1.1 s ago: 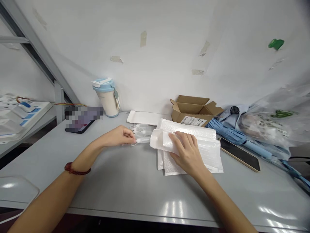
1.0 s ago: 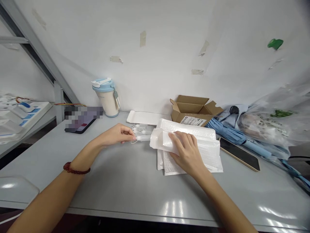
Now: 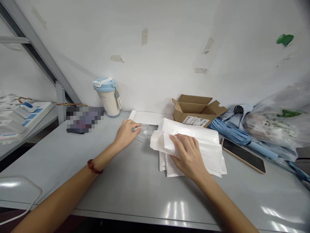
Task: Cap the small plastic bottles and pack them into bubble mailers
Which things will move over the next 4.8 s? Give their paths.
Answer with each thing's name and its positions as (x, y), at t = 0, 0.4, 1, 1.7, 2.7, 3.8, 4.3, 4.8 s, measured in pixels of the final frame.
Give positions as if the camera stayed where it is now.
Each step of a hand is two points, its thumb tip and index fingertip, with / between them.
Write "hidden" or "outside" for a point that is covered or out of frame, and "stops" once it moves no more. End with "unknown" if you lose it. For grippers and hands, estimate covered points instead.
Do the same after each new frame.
small clear plastic bottle: (138, 129) (142, 128) (151, 136) hidden hidden hidden hidden hidden
white bubble mailer: (187, 148) (187, 147) (184, 149) (185, 152) (197, 137) (196, 151) stops
long flat white envelope: (149, 118) (149, 118) (149, 118) (149, 118) (149, 118) (149, 117) (146, 104) (200, 123)
left hand: (140, 128)/(141, 126) (144, 127)/(145, 128) (149, 138)/(150, 140) (154, 142)/(151, 146) (170, 143)/(165, 149) (135, 119)/(136, 121) (121, 112)/(120, 109) (149, 143)/(156, 139)
right hand: (175, 149)/(170, 137) (175, 149)/(171, 136) (172, 153)/(167, 139) (175, 153)/(166, 142) (184, 145)/(183, 141) (180, 140)/(177, 137) (182, 140)/(178, 135) (182, 148)/(172, 146)

